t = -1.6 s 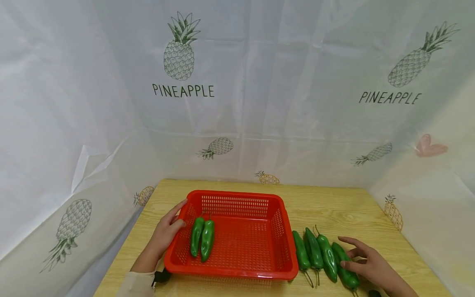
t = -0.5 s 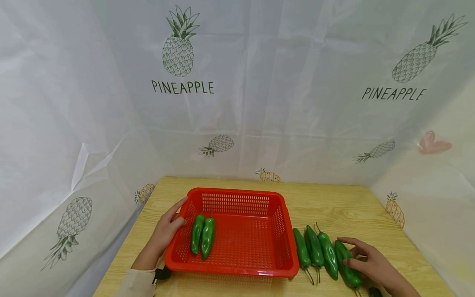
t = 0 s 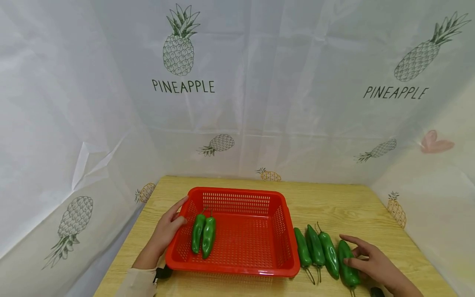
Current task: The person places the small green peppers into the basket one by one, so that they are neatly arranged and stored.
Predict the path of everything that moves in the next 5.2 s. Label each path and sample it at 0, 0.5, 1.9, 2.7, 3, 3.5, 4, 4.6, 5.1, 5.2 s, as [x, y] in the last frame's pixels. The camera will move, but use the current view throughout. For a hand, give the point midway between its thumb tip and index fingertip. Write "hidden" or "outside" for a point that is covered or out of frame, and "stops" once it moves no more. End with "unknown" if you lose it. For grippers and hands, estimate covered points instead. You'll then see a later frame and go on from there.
small green pepper: [347, 263] [348, 265] [332, 233] [272, 211] [247, 211] [221, 211] [216, 217] [216, 230] stops
right hand: [347, 251] [349, 253] [337, 221] [273, 200] [246, 199] [219, 201] [214, 210] [214, 222] stops

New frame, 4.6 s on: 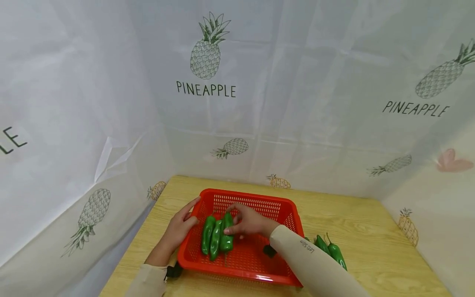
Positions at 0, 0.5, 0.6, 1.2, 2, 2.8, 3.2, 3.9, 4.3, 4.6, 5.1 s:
right hand: [226, 225] [228, 227] [228, 228] [230, 231] [239, 225] [281, 236] [308, 246] [327, 250] [335, 250] [336, 251] [342, 249]

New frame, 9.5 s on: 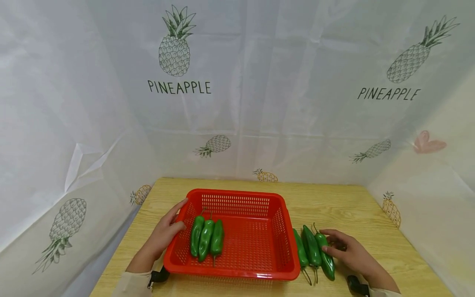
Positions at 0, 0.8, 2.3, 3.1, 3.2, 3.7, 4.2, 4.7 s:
small green pepper: [326, 256] [326, 256] [330, 254] [330, 254] [330, 254] [329, 253] [327, 244] [319, 237]
right hand: [325, 242] [325, 245] [329, 243] [331, 242] [332, 242] [333, 242] [334, 234] [328, 225]

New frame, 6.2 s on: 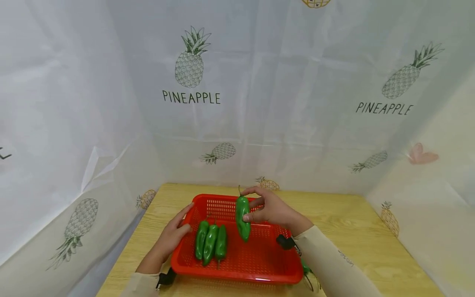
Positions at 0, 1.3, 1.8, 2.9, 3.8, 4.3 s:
small green pepper: [243, 218] [231, 238] [233, 242] [234, 246] stops
right hand: [243, 209] [232, 233] [234, 236] [234, 235] [256, 225] [281, 225]

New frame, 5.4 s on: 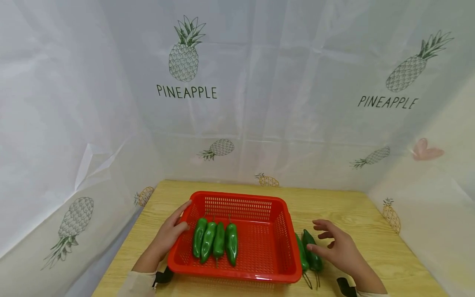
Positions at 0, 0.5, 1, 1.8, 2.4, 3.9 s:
small green pepper: [312, 252] [312, 252] [312, 252] [312, 252] [313, 253] [317, 260]
right hand: [314, 237] [316, 234] [314, 238] [314, 241] [314, 243] [313, 249]

